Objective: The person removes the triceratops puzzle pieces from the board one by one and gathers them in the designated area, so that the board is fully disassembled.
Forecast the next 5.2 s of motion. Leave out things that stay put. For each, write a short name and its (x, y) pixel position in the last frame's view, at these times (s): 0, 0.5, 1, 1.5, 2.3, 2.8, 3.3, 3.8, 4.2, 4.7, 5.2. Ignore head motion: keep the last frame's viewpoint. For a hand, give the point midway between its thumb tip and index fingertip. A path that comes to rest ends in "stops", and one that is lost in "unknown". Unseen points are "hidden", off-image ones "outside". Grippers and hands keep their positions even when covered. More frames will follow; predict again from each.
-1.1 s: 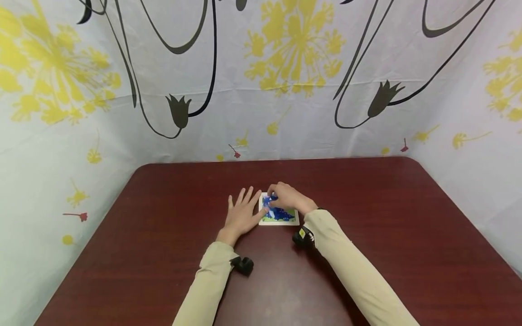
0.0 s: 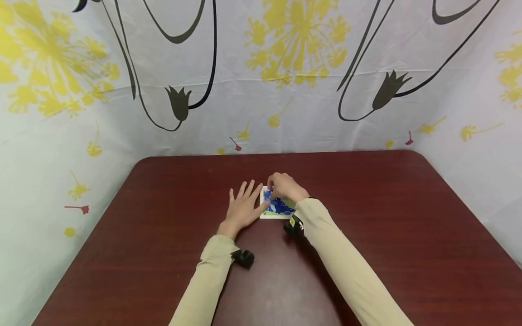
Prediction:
blue and white corner puzzle piece: (268, 194) (268, 194) (268, 193) (268, 192) (299, 180) (305, 185) stops
right hand: (274, 195) (274, 194) (274, 195) (272, 192) (306, 181) (313, 184) (312, 189) (310, 188) (310, 187) (291, 187) (275, 195)

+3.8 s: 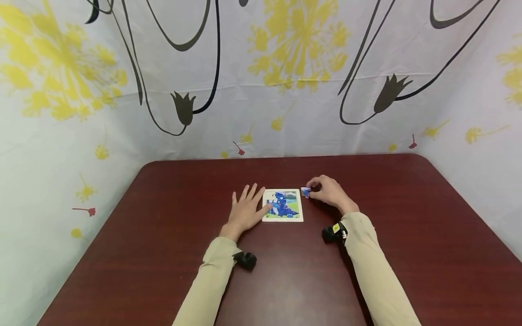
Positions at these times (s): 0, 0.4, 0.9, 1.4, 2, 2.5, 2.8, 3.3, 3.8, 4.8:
right hand: (312, 191) (312, 190) (294, 189) (278, 198) (278, 197) (279, 193) (281, 195) (281, 195) (281, 195) (288, 192)

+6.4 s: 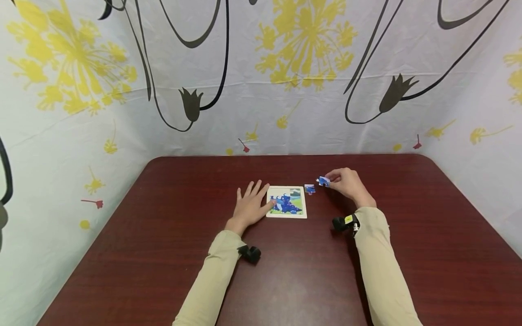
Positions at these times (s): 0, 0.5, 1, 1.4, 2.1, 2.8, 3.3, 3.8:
right hand: (332, 181) (332, 185) (332, 186) (333, 186) (321, 178) (297, 196) stops

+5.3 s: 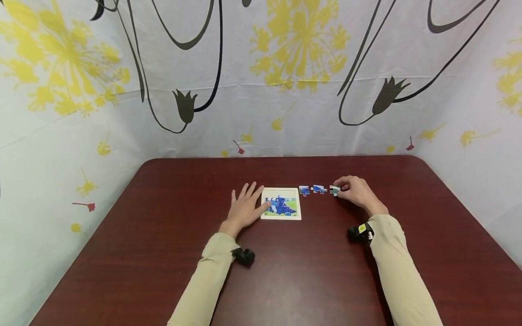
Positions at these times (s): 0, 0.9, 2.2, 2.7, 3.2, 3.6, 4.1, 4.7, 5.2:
light blue edge puzzle piece: (272, 203) (272, 203) (272, 203) (271, 203) (271, 202) (272, 201) (271, 201) (271, 201) (293, 184)
right hand: (341, 189) (340, 190) (275, 203) (275, 204) (276, 204) (276, 204) (277, 200) (277, 198) (302, 185)

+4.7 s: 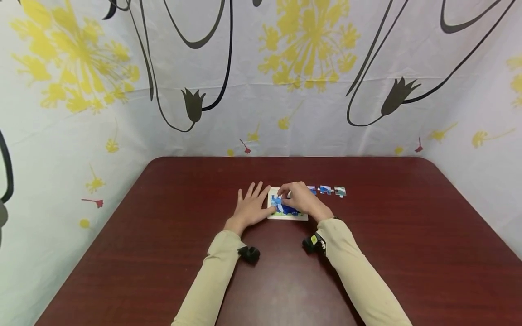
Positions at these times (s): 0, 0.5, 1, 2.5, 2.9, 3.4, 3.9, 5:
light blue edge puzzle piece: (277, 201) (300, 184) (312, 198) stops
right hand: (284, 198) (309, 185) (322, 196) (323, 199) (323, 198) (314, 193) (294, 203) (292, 204)

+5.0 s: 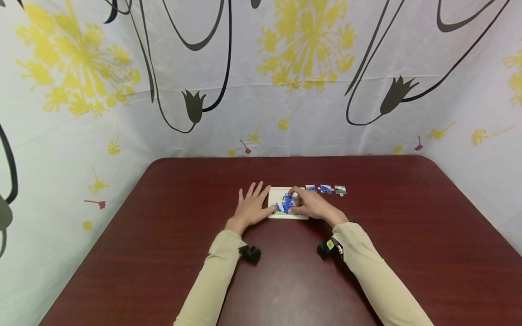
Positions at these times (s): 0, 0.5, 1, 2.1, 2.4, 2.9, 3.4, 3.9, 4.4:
dark blue puzzle piece: (288, 201) (286, 200) (287, 201) (323, 193) (327, 196) stops
right hand: (293, 204) (291, 202) (293, 201) (331, 193) (335, 196) stops

